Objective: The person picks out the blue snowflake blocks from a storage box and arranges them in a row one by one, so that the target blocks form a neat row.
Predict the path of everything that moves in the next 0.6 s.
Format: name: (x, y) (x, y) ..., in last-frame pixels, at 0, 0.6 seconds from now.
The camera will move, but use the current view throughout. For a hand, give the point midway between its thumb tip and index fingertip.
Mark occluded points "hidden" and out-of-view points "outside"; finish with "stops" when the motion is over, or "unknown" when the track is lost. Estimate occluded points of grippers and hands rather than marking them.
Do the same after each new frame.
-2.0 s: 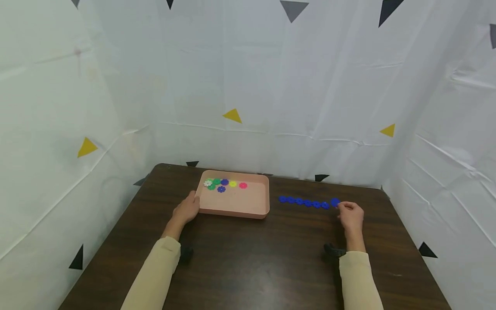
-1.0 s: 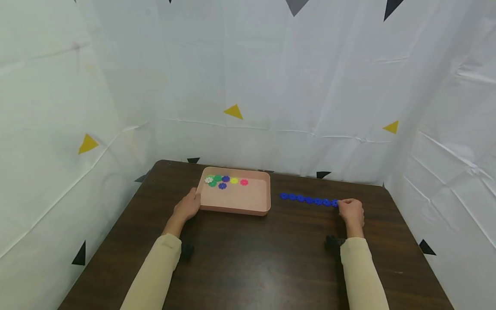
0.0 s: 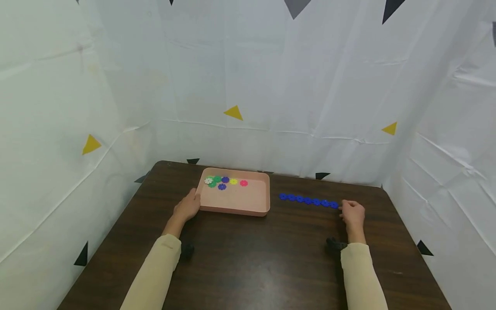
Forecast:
right hand: (340, 200) (300, 181)

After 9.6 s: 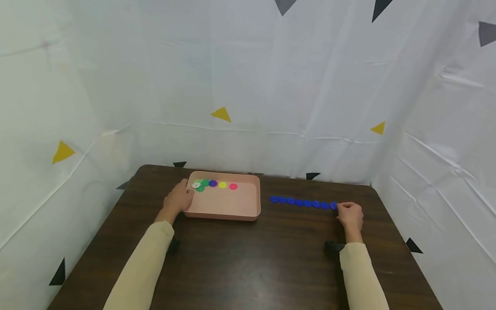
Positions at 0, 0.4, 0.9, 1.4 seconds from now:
right hand: (337, 204) (337, 204) (339, 202) (313, 188)

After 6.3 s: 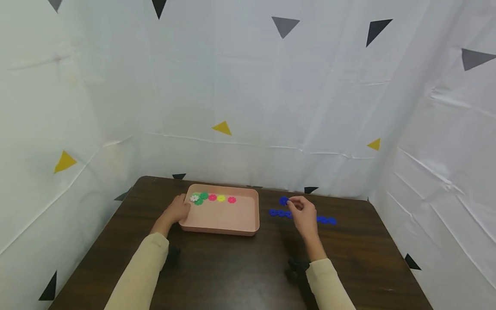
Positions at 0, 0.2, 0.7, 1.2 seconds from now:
blue snowflake block: (284, 201) (293, 203) (318, 207) (337, 216)
right hand: (288, 199) (296, 200) (321, 205) (339, 214)

